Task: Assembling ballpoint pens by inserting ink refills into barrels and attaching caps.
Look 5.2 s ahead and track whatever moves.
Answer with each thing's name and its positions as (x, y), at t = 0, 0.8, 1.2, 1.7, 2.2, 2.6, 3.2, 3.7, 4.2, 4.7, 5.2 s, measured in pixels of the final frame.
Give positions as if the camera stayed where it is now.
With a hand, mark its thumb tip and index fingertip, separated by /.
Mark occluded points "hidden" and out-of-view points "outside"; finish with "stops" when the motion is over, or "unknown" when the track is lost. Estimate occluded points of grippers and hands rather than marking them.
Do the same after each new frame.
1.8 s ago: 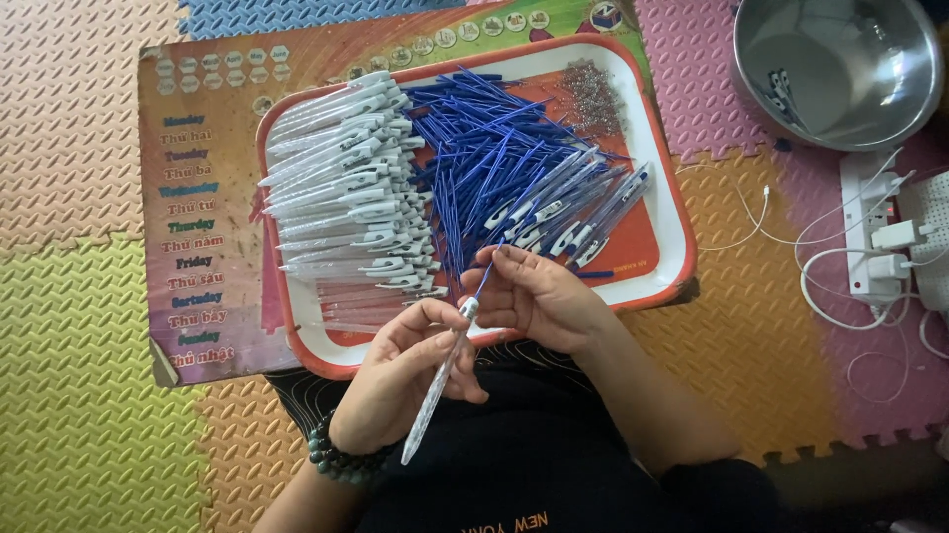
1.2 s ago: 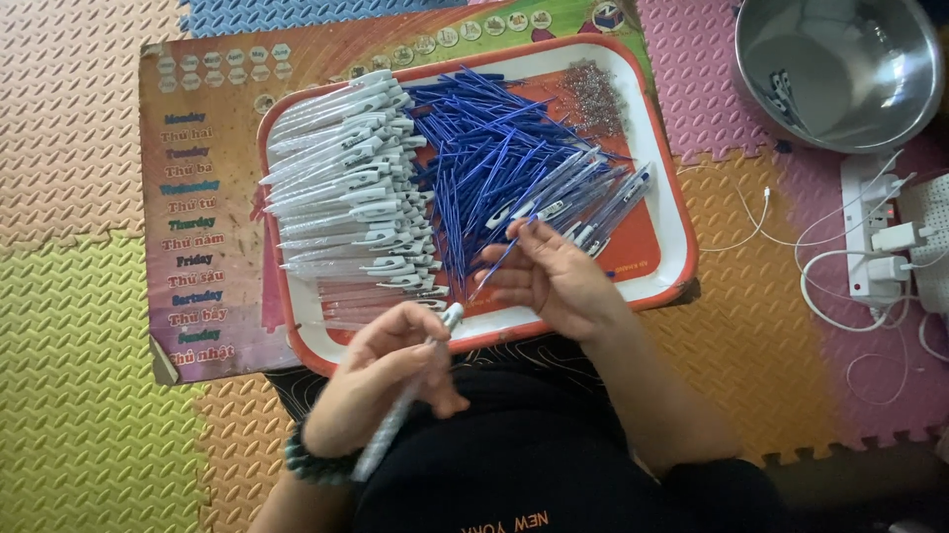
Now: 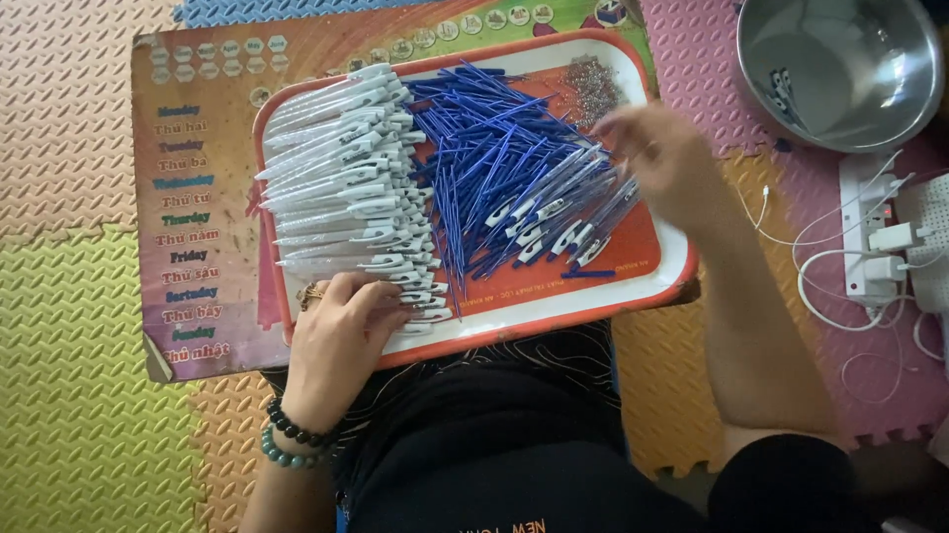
blue ink refill: hidden hidden hidden hidden (531, 255) (536, 272) (537, 276) (529, 263) hidden hidden hidden
clear pen barrel with white clip: (537, 188) (557, 209) (554, 214) (461, 305) (470, 311) (472, 312) (474, 313) (470, 310) (482, 333) (481, 346) (462, 337)
blue pen push cap: hidden hidden hidden hidden hidden hidden hidden hidden (492, 257) (522, 214) hidden
left hand: (407, 315)/(395, 292) (422, 318)/(411, 292) (473, 306)/(467, 268) (458, 290)/(450, 253) (466, 305)/(470, 263) (469, 305)/(476, 262) (471, 306)/(476, 263) (470, 301)/(472, 259) (479, 326)/(495, 287) (482, 338)/(501, 311) (452, 311)/(469, 287)
right hand: (626, 119)/(606, 131) (585, 206)/(581, 185) (582, 210)/(581, 196) (538, 271)/(514, 277) (497, 278)/(499, 267) (484, 286)/(496, 277) (476, 285)/(493, 280) (478, 281)/(484, 251) (492, 248)/(495, 254) (540, 181)/(523, 183) (503, 239)/(466, 228)

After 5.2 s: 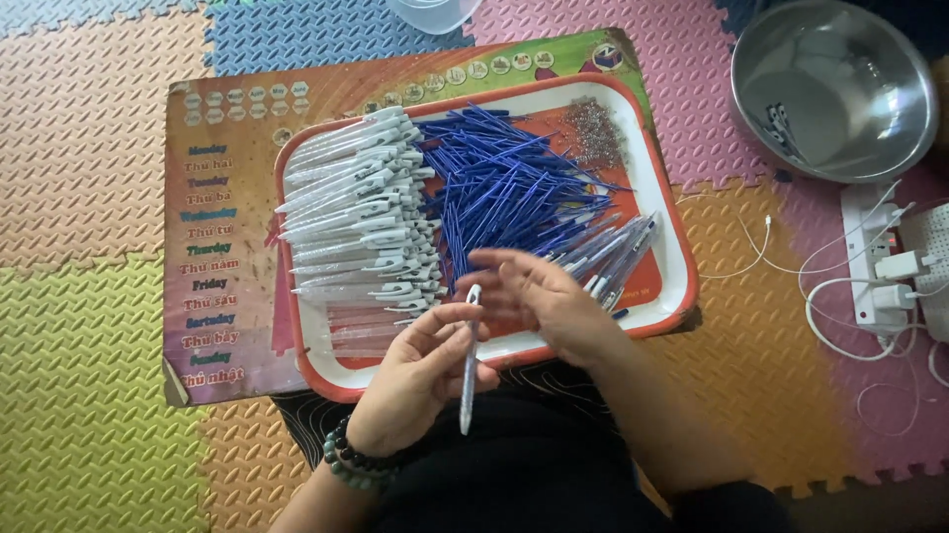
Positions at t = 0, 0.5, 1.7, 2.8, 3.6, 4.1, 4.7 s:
clear pen barrel with white clip: (470, 360) (468, 402) (378, 299) hidden hidden hidden hidden
blue ink refill: hidden (493, 296) (655, 112) hidden (511, 286) (536, 278) (541, 303)
clear pen barrel with white clip: hidden hidden (577, 244) (583, 249) (448, 316) (481, 328) (485, 331)
left hand: (461, 335)/(476, 312) (467, 366)/(481, 353) (367, 325)/(382, 301) (372, 319)/(379, 304) (440, 305)/(425, 273) (481, 331)/(466, 279) (493, 336)/(471, 286)
right hand: (507, 267)/(474, 258) (502, 268)/(493, 231) (647, 113)/(660, 111) (620, 243)/(616, 225) (516, 287)/(487, 299) (509, 295)/(514, 284) (488, 313)/(505, 308)

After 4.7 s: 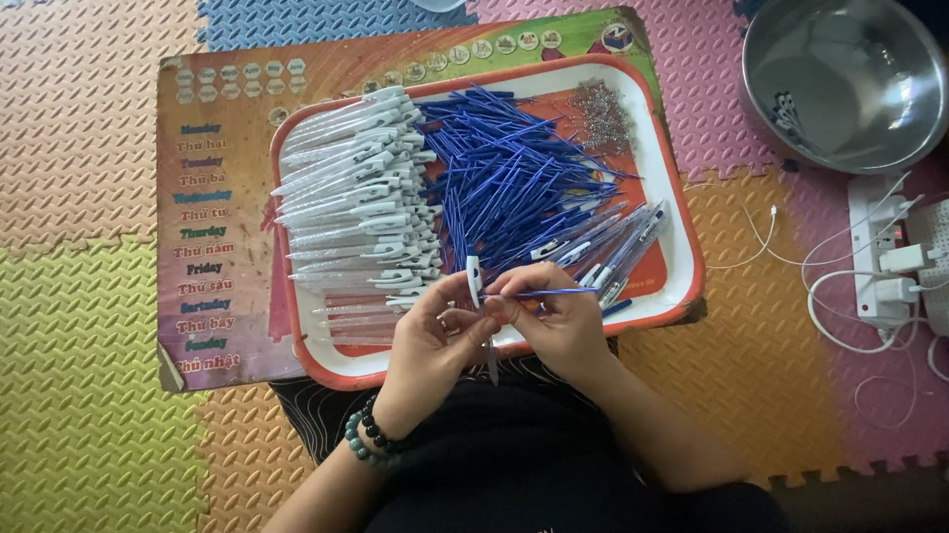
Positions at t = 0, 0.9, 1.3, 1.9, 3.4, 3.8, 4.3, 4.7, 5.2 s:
clear pen barrel with white clip: (483, 320) (479, 323) (494, 346) (488, 360) (460, 388) (453, 391) (370, 315) (362, 296) hidden
blue pen push cap: hidden hidden (504, 277) (524, 226) hidden hidden hidden hidden hidden
blue ink refill: hidden hidden hidden hidden (499, 296) (513, 281) (666, 100) (652, 83) (618, 165)
left hand: (492, 326)/(470, 274) (484, 323)/(467, 279) (504, 360)/(505, 298) (497, 365)/(496, 311) (455, 361)/(472, 338) (450, 365)/(469, 336) (370, 328)/(382, 298) (369, 311)/(374, 289) (373, 281)/(381, 271)
right hand: (488, 302)/(505, 297) (502, 274)/(517, 203) (502, 271)/(504, 277) (531, 215)/(516, 216) (514, 276)/(484, 273) (543, 245)/(521, 252) (676, 86)/(673, 85) (656, 72)/(653, 79) (590, 247)/(579, 222)

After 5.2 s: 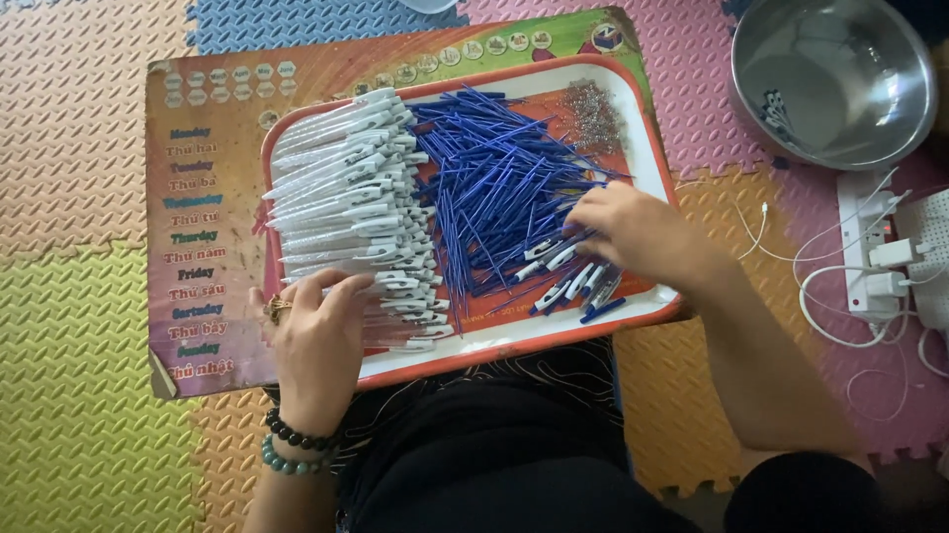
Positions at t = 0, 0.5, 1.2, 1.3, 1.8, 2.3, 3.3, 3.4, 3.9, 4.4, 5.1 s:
blue ink refill: (607, 166) (580, 237) hidden hidden hidden (515, 271) (534, 292) (534, 293) (534, 317) hidden hidden
clear pen barrel with white clip: hidden (589, 240) (580, 253) (572, 253) (467, 307) (474, 323) (479, 327) (479, 327) (480, 330) (482, 338) (496, 357)
left hand: (364, 288)/(371, 278) (386, 302)/(387, 284) (448, 328)/(452, 315) (450, 313)/(458, 305) (469, 315)/(452, 255) (473, 321)/(477, 285) (480, 325)/(483, 287) (480, 327)/(481, 285) (482, 325)/(482, 283) (483, 333)/(483, 288) (496, 359)/(501, 307)
right hand: (581, 249)/(570, 224) (578, 248)/(575, 233) (578, 257)/(570, 249) (564, 260)/(563, 248) (512, 243)/(481, 270) (520, 266)/(501, 279) (480, 306)/(497, 298) (480, 305)/(497, 297) (482, 311)/(490, 314) (503, 260)/(542, 178) (493, 261)/(493, 273)

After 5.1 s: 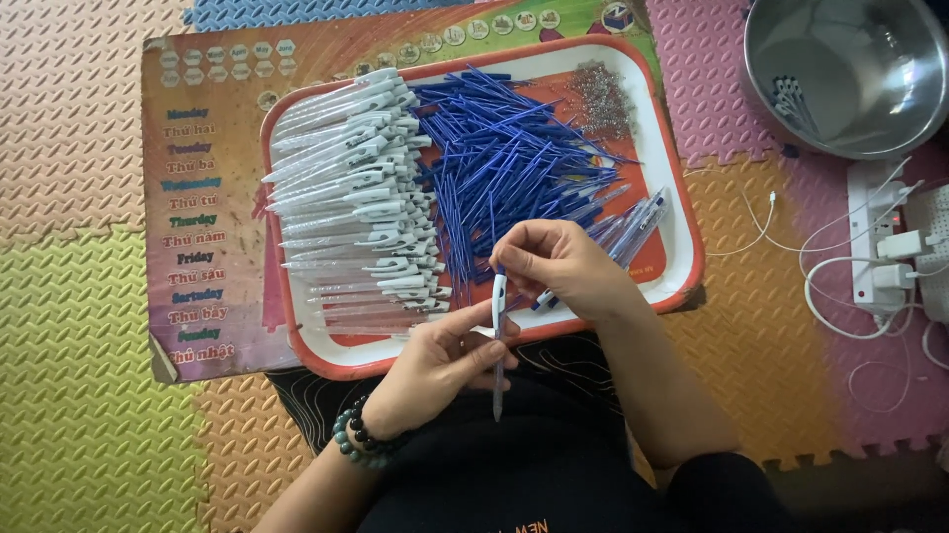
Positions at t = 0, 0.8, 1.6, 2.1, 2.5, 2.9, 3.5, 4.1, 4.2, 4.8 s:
clear pen barrel with white clip: (498, 346) (492, 355) (487, 378) (484, 380) (477, 373) (462, 349) (357, 327) (371, 325) (375, 326) (378, 329)
blue ink refill: hidden hidden (510, 264) (515, 261) (517, 250) (542, 224) (483, 304) hidden hidden hidden
left hand: (498, 348)/(504, 295) (486, 343)/(493, 299) (479, 356)/(502, 321) (472, 354)/(503, 325) (464, 344)/(496, 307) (447, 330)/(472, 290) (364, 336)/(374, 316) (379, 336)/(388, 319) (387, 329)/(384, 317) (366, 323)/(375, 311)
right hand: (496, 248)/(496, 260) (513, 234)/(491, 213) (527, 220)/(500, 210) (540, 218)/(519, 224) (544, 216)/(524, 224) (558, 204)/(540, 211) (482, 312)/(488, 299) (607, 126)/(604, 113) (594, 172)/(589, 162) (606, 208)/(603, 197)

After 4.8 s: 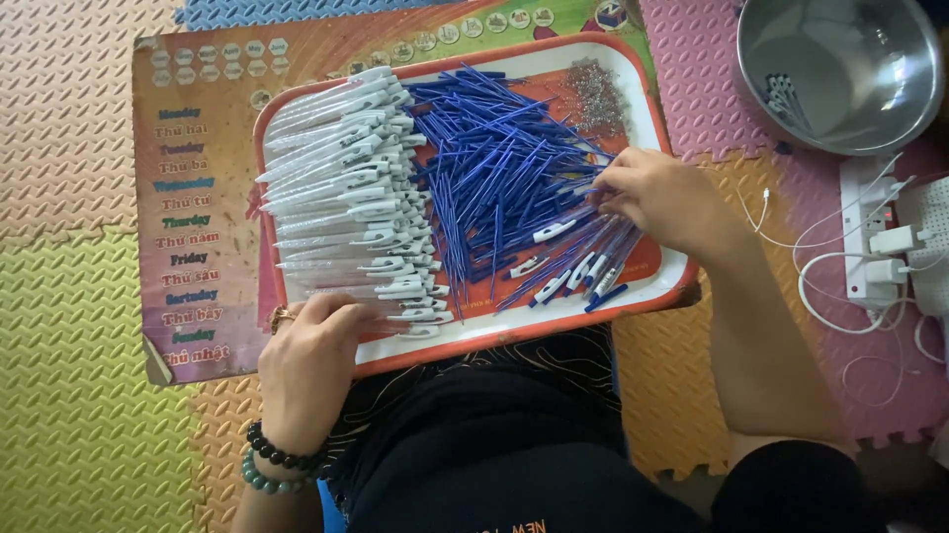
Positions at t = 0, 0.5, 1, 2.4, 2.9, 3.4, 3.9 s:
blue ink refill: hidden (514, 276) (542, 243) (537, 292) hidden hidden hidden
clear pen barrel with white clip: (581, 216) (466, 282) (470, 313) (475, 317) (468, 320) (483, 340) (486, 348)
blue pen push cap: hidden hidden hidden hidden hidden (501, 266) (521, 238)
left hand: (362, 323)/(371, 312) (456, 280)/(466, 257) (462, 296)/(485, 272) (466, 302)/(475, 270) (457, 303)/(470, 273) (477, 327)/(495, 294) (481, 332)/(499, 301)
right hand: (602, 208)/(599, 197) (486, 305)/(490, 288) (550, 225)/(534, 241) (478, 293)/(495, 291) (504, 250)/(551, 159) (496, 249)/(500, 265) (540, 202)/(517, 203)

